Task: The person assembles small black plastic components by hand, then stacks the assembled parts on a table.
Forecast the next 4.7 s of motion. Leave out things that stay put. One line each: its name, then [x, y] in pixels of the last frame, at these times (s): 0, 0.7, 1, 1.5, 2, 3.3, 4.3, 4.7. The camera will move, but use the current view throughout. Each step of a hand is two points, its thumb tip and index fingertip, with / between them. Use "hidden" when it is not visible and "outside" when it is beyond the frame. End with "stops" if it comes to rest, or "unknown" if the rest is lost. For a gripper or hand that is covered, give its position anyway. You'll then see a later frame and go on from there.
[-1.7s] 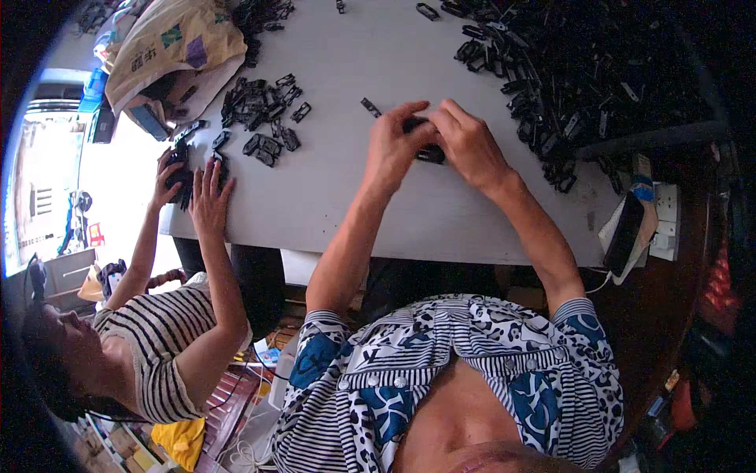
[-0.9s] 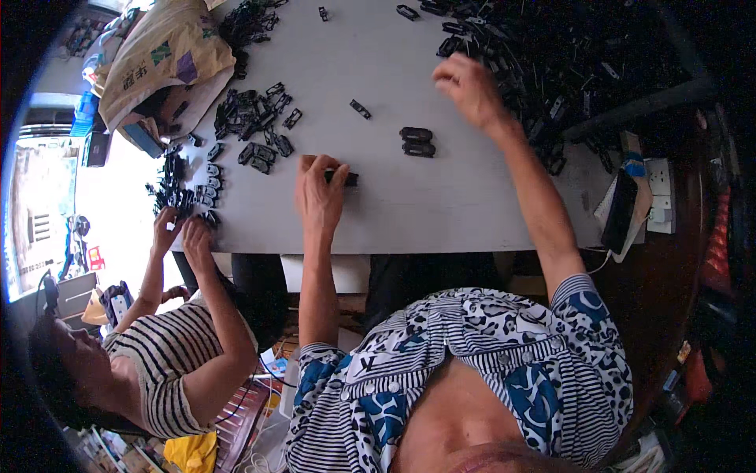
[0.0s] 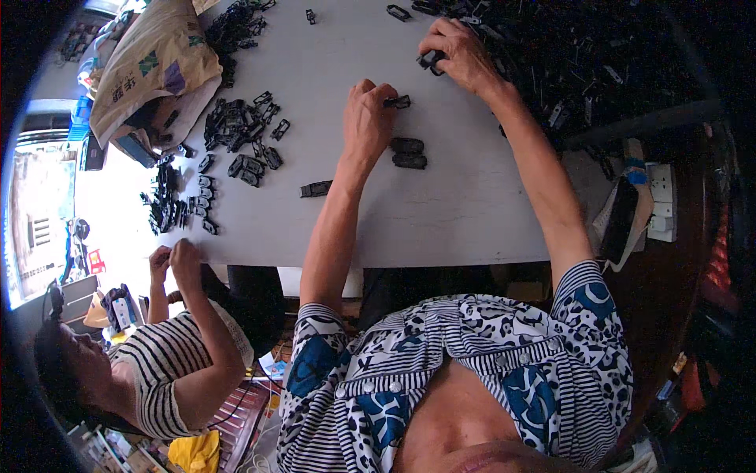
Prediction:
black plastic buckle: [431, 61] [451, 90] [422, 101] [401, 108] [411, 128] stops
black plastic buckle: hidden [415, 54] [415, 54] [415, 54] [415, 54] [431, 72] [408, 93] [407, 93]
left hand: [388, 110]/[392, 96] [395, 116]/[392, 100] [398, 118]/[394, 101] [398, 120]/[393, 101] [313, 115]/[301, 102] [389, 104]/[379, 88] [391, 106]/[390, 89] [390, 105]/[391, 90]
right hand: [442, 59]/[428, 49] [443, 109]/[461, 92] [435, 107]/[435, 88] [419, 111]/[413, 99] [433, 95]/[430, 92] [432, 76]/[428, 60] [413, 98]/[406, 81] [413, 98]/[406, 82]

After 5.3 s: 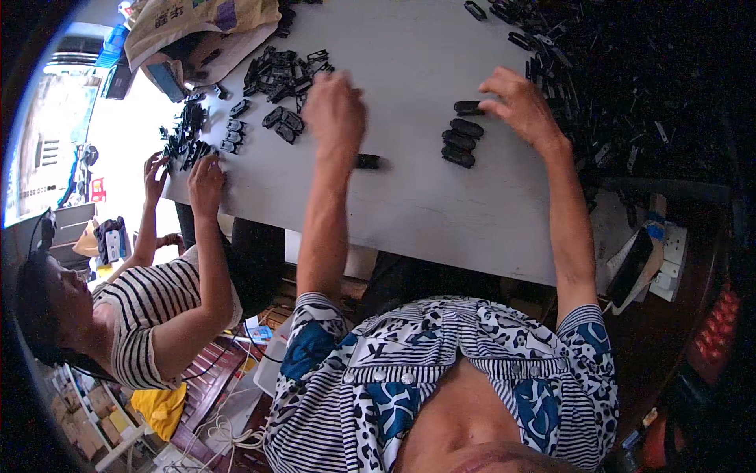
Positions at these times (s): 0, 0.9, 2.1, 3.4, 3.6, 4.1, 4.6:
black plastic buckle: [469, 108] [489, 112] stops
black plastic clip insert: hidden [413, 74] [451, 69] [468, 83] [468, 83] hidden hidden
black plastic buckle: hidden hidden [496, 54] [522, 85] [509, 78] [482, 80] [491, 107]
left hand: [357, 91]/[345, 88] [414, 79]/[408, 72] [446, 58]/[443, 54] [457, 88]/[457, 73] [456, 87]/[455, 71] [458, 93]/[457, 76] [423, 71]/[422, 63]
right hand: [485, 105]/[486, 90] [497, 82]/[497, 70] [468, 70]/[481, 51] [508, 85]/[511, 70] [505, 86]/[508, 73] [479, 90]/[481, 76] [488, 114]/[487, 102]

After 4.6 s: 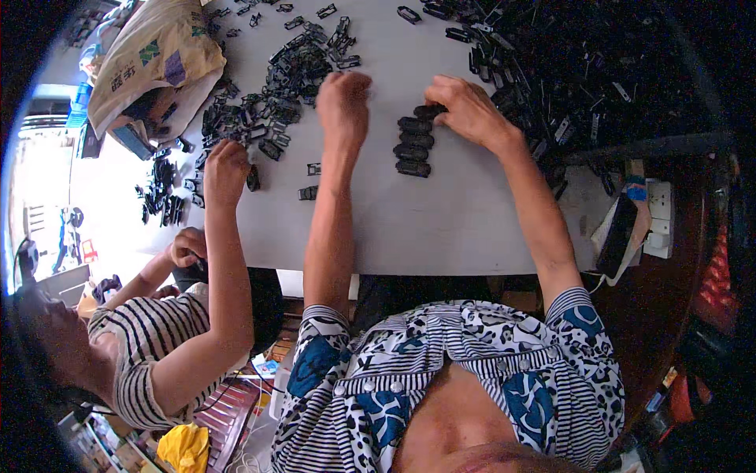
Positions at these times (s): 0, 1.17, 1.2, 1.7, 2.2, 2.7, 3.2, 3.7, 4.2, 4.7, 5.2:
black plastic buckle: hidden hidden hidden [451, 70] [450, 68] [416, 88] [433, 114] stops
black plastic buckle: hidden hidden hidden hidden hidden hidden hidden [463, 66] [436, 73] [425, 61] [428, 78]
left hand: [366, 88]/[364, 79] [406, 96]/[402, 80] [405, 96]/[401, 80] [406, 100]/[400, 80] [409, 100]/[403, 82] [409, 101]/[405, 84] [354, 81]/[347, 71] [403, 88]/[410, 74] [417, 81]/[411, 68] [408, 75]/[401, 67] [410, 93]/[408, 76]
right hand: [438, 116]/[435, 103] [459, 59]/[444, 52] [467, 55]/[448, 45] [460, 68]/[445, 59] [455, 73]/[449, 59] [425, 91]/[423, 81] [437, 112]/[435, 100] [470, 63]/[460, 55] [433, 69]/[421, 58] [424, 72]/[422, 52] [434, 83]/[427, 69]

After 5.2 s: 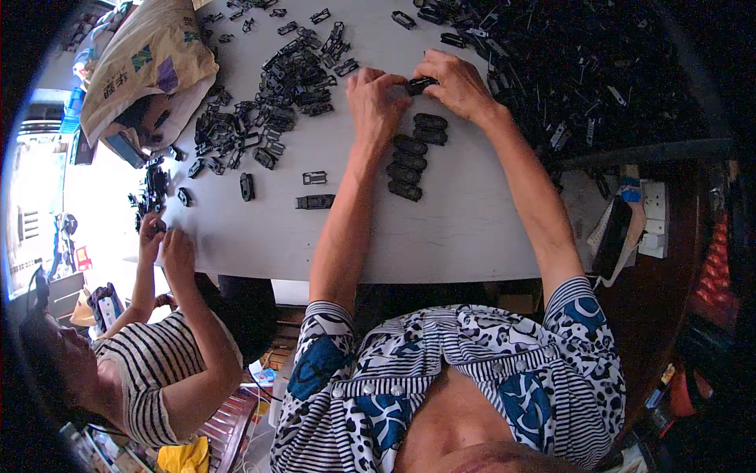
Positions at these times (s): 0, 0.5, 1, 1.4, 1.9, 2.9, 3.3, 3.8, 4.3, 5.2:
black plastic buckle: [405, 189] [405, 189] [405, 189] [405, 189] [405, 189] [405, 189] [405, 189] [405, 189] [405, 189] [270, 207]
black plastic buckle: [404, 174] [404, 174] [404, 174] [404, 174] [404, 174] [404, 174] [404, 174] [404, 174] [404, 174] [278, 197]
black plastic buckle: [410, 160] [410, 160] [410, 160] [410, 160] [410, 160] [410, 160] [410, 160] [410, 160] [410, 160] [288, 187]
black plastic buckle: [410, 145] [410, 145] [410, 145] [410, 145] [410, 145] [410, 145] [410, 145] [410, 145] [410, 145] [296, 177]
black plastic buckle: [430, 136] [430, 136] [430, 136] [430, 136] [430, 136] [430, 136] [430, 136] [430, 136] [430, 136] [312, 181]
black plastic buckle: [430, 122] [430, 122] [430, 122] [430, 122] [430, 122] [430, 122] [430, 122] [430, 122] [430, 122] [324, 155]
black plastic buckle: [423, 84] [421, 86] [414, 89] [418, 87] [421, 85] [434, 60] stops
black plastic buckle: hidden hidden hidden hidden hidden [453, 84] [454, 76] [423, 87] [430, 100] hidden
left hand: [403, 98]/[401, 81] [404, 99]/[403, 81] [408, 94]/[407, 79] [409, 95]/[405, 80] [415, 98]/[406, 81] [412, 101]/[405, 84] [413, 102]/[405, 84] [412, 101]/[407, 82] [383, 132]/[380, 111] [290, 207]/[285, 185]
right hand: [428, 88]/[420, 74] [431, 89]/[423, 75] [427, 89]/[423, 76] [429, 84]/[421, 73] [432, 87]/[421, 73] [459, 73]/[444, 67] [453, 84]/[467, 73] [431, 89]/[430, 80] [437, 103]/[436, 90] [326, 165]/[336, 143]

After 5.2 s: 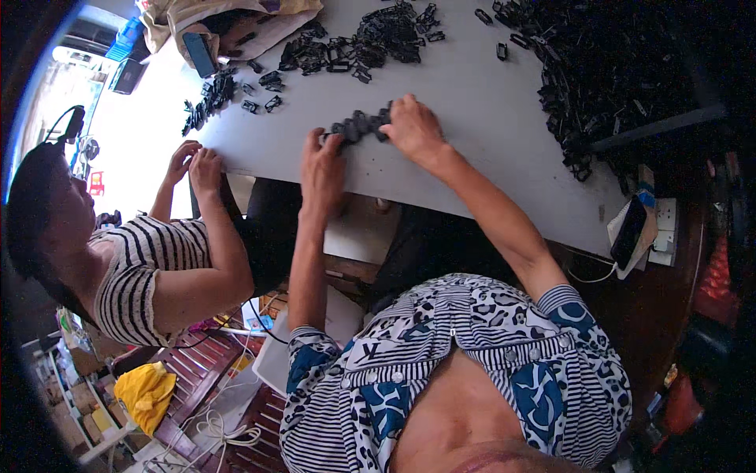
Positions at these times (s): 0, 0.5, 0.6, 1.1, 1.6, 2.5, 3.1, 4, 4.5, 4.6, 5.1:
bunch of black plastic clip inserts: [390, 33] [390, 33] [390, 33] [421, 53] [437, 92] [416, 95] [425, 78] stops
bunch of black plastic frames: hidden hidden hidden [515, 29] [505, 52] [483, 101] [497, 91] stops
black plastic clip insert: hidden hidden hidden hidden hidden hidden hidden [472, 137] [470, 135] [461, 141] [452, 137]
left hand: [336, 159]/[339, 136] [302, 122]/[304, 103] [347, 94]/[348, 75] [418, 37]/[399, 15] [457, 72]/[454, 45] [416, 120]/[412, 96] [429, 136]/[433, 119] [411, 126]/[423, 107] [454, 142]/[464, 120] [462, 152]/[471, 129] [454, 148]/[459, 126]
right hand: [383, 130]/[398, 113] [429, 81]/[428, 71] [445, 65]/[445, 54] [467, 11]/outside [479, 51]/[482, 33] [483, 104]/[486, 80] [463, 131]/[467, 127] [470, 138]/[463, 130] [475, 136]/[472, 130] [466, 144]/[467, 138] [484, 125]/[491, 113]

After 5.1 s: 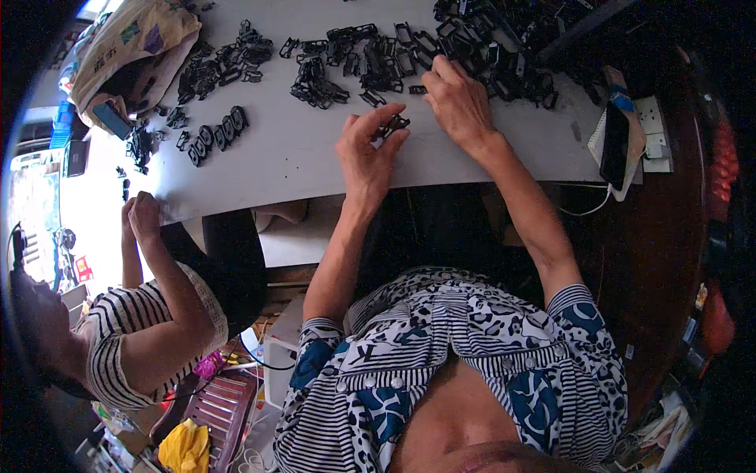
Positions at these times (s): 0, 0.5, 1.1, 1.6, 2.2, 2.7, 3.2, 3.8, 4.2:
black plastic clip insert: [391, 125] [414, 139] [421, 138] stops
black plastic buckle: hidden hidden [480, 88] [472, 83] [454, 80] [448, 95] [426, 90] [430, 102] [436, 125]
left hand: [398, 135]/[396, 107] [410, 139]/[411, 131] [406, 151]/[406, 128] [410, 148]/[410, 123] [448, 90]/[443, 78] [442, 83]/[435, 71] [406, 74]/[420, 74] [419, 103]/[419, 96] [424, 131]/[421, 113]
right hand: [427, 94]/[430, 78] [445, 117]/[432, 96] [480, 91]/[486, 82] [473, 90]/[482, 79] [454, 93]/[451, 66] [456, 103]/[451, 80] [458, 99]/[462, 73] [430, 119]/[439, 92] [437, 140]/[436, 113]

